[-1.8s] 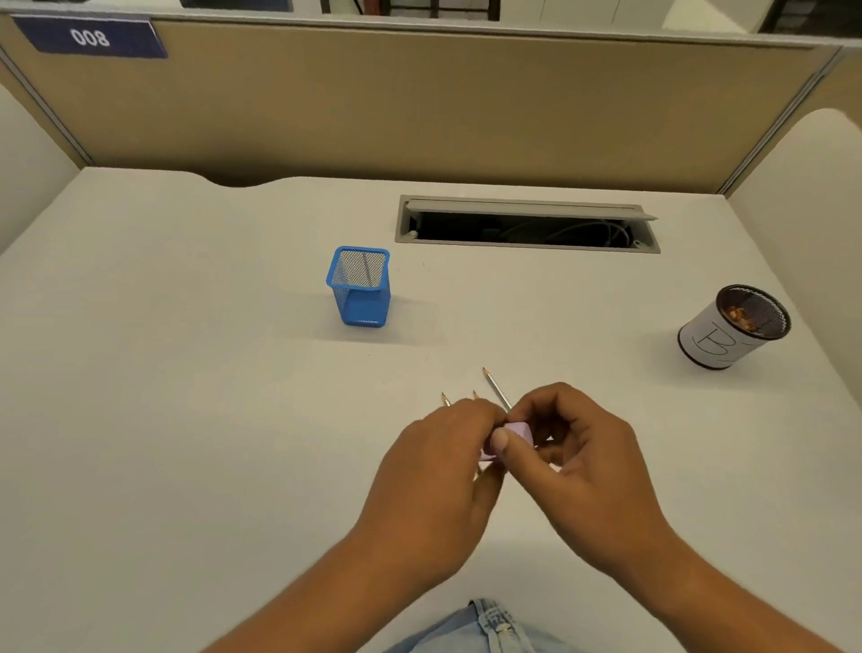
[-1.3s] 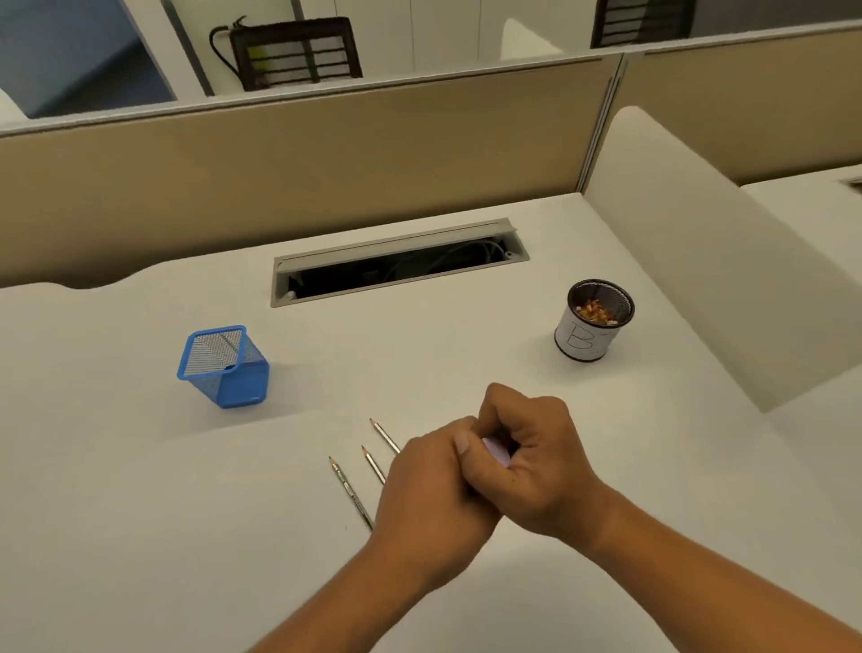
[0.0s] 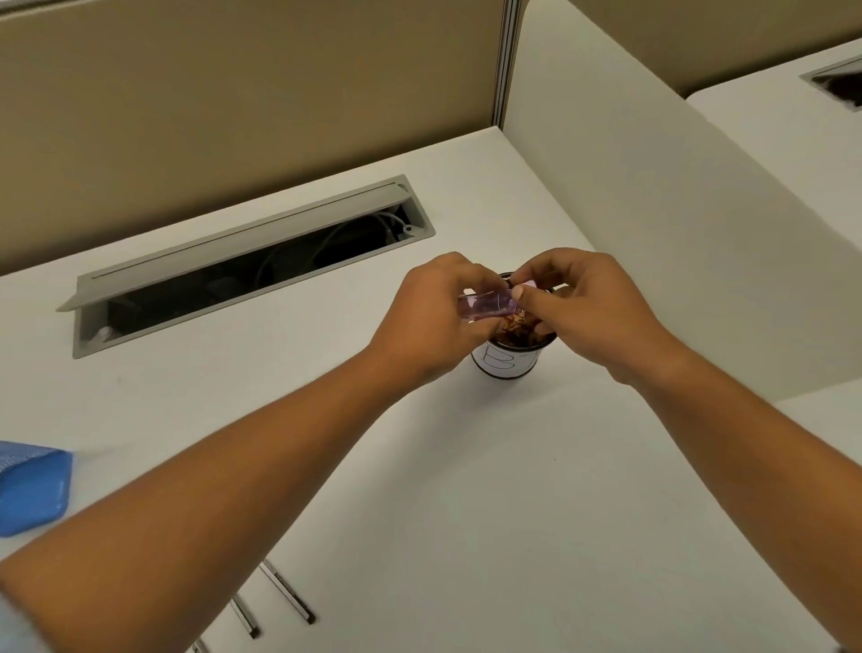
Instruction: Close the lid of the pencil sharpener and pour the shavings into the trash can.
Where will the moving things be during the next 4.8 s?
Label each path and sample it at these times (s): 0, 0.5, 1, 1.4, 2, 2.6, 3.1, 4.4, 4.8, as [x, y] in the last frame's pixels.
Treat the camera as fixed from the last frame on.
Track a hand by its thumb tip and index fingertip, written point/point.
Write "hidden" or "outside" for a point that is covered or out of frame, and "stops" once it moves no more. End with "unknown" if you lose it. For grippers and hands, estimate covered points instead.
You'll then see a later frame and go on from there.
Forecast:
translucent purple pencil sharpener body: [485, 304] [493, 297] [492, 297] [486, 293] [483, 294] [475, 295] [479, 293] [406, 384] outside
lilac sharpener lid: [525, 292] [539, 289] [545, 285] [539, 290] [536, 292] [527, 298] [526, 300] [500, 356] outside
left hand: [502, 318]/[508, 283] [504, 311]/[521, 280] [504, 311]/[515, 276] [495, 306]/[509, 273] [492, 306]/[507, 274] [484, 305]/[498, 272] [491, 303]/[498, 269] [440, 397]/[431, 352] outside
right hand: [515, 286]/[510, 282] [534, 285]/[521, 279] [537, 296]/[518, 282] [513, 317]/[515, 281] [530, 292]/[511, 289] [517, 293]/[498, 284] [518, 303]/[504, 293] [481, 382]/[475, 341] outside

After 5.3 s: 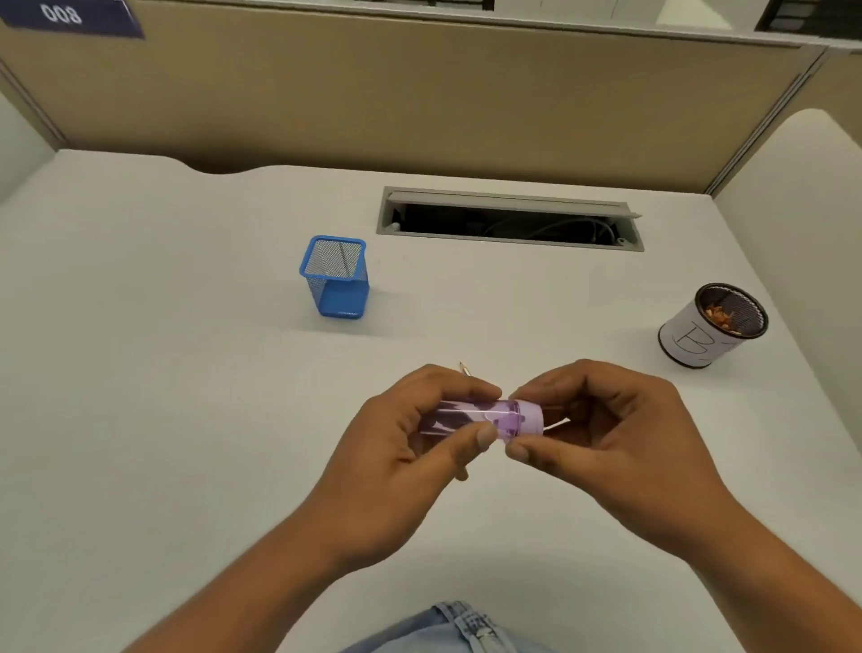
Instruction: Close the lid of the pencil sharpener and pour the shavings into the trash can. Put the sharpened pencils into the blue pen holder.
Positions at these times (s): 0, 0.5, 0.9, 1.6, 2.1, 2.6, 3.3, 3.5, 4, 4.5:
translucent purple pencil sharpener body: [471, 420] [342, 441] [321, 449] [378, 451] [400, 462] [386, 448] stops
lilac sharpener lid: [529, 419] [405, 429] [379, 438] [429, 445] [434, 461] [416, 446] stops
medium silver and black pencil: [462, 473] [462, 473] [462, 473] [462, 473] [462, 473] [462, 473] [462, 473] [462, 473] [462, 473] [434, 434]
long silver and black pencil: [465, 369] [465, 369] [465, 369] [465, 369] [465, 369] [465, 369] [465, 369] [465, 369] [465, 369] [478, 395]
left hand: [497, 426]/[505, 400] [356, 464]/[359, 416] [339, 472]/[348, 424] [391, 466]/[391, 425] [397, 467]/[398, 444] [383, 451]/[384, 429] [382, 460]/[375, 424] [386, 461]/[375, 420] [403, 370]/[383, 379] [430, 382]/[405, 382]
right hand: [514, 458]/[519, 408] [385, 463]/[384, 418] [348, 468]/[362, 425] [413, 474]/[419, 435] [426, 473]/[425, 452] [409, 451]/[410, 439] [404, 454]/[409, 421] [406, 447]/[412, 413] [457, 387]/[460, 381] [482, 388]/[482, 381]

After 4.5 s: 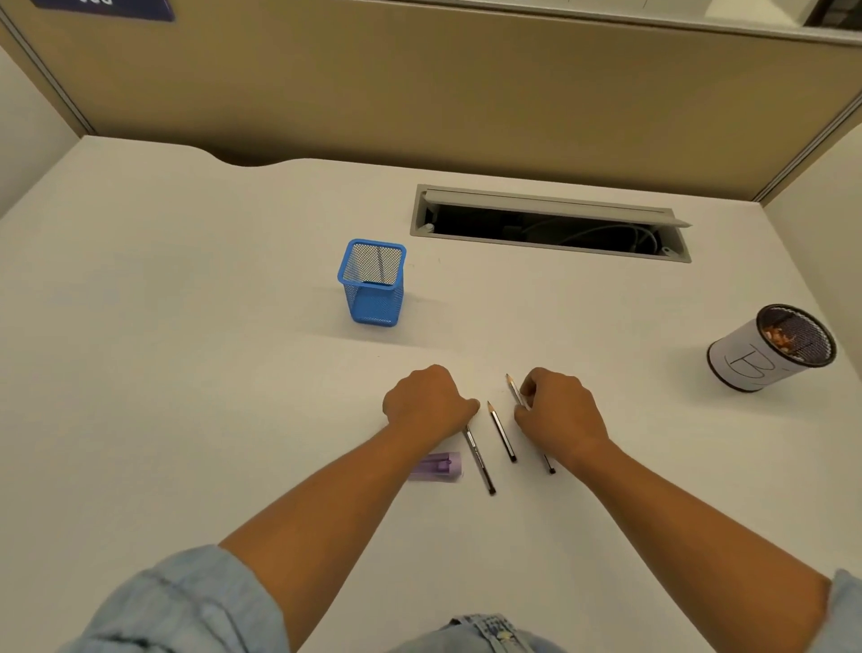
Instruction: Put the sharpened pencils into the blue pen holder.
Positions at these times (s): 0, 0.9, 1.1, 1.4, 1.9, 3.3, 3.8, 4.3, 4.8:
medium silver and black pencil: [478, 456] [478, 333] [404, 237] [291, 210] hidden hidden hidden hidden hidden
short silver and black pencil: [501, 432] [501, 432] [501, 432] [501, 432] [501, 432] [497, 427] [435, 301] [355, 264] [361, 280]
long silver and black pencil: [528, 419] [536, 344] [488, 271] [381, 223] [370, 249] hidden hidden hidden hidden
left hand: [471, 399]/[446, 398] [473, 317]/[467, 328] [404, 262]/[405, 271] [314, 246]/[313, 240] [360, 266]/[352, 258] [379, 406]/[377, 380] stops
right hand: [526, 407]/[524, 398] [536, 343]/[535, 333] [508, 286]/[508, 278] [436, 236]/[427, 229] [387, 267]/[392, 260] [497, 414]/[497, 411] [461, 309]/[462, 302] [379, 266]/[380, 265] [380, 276]/[382, 276]

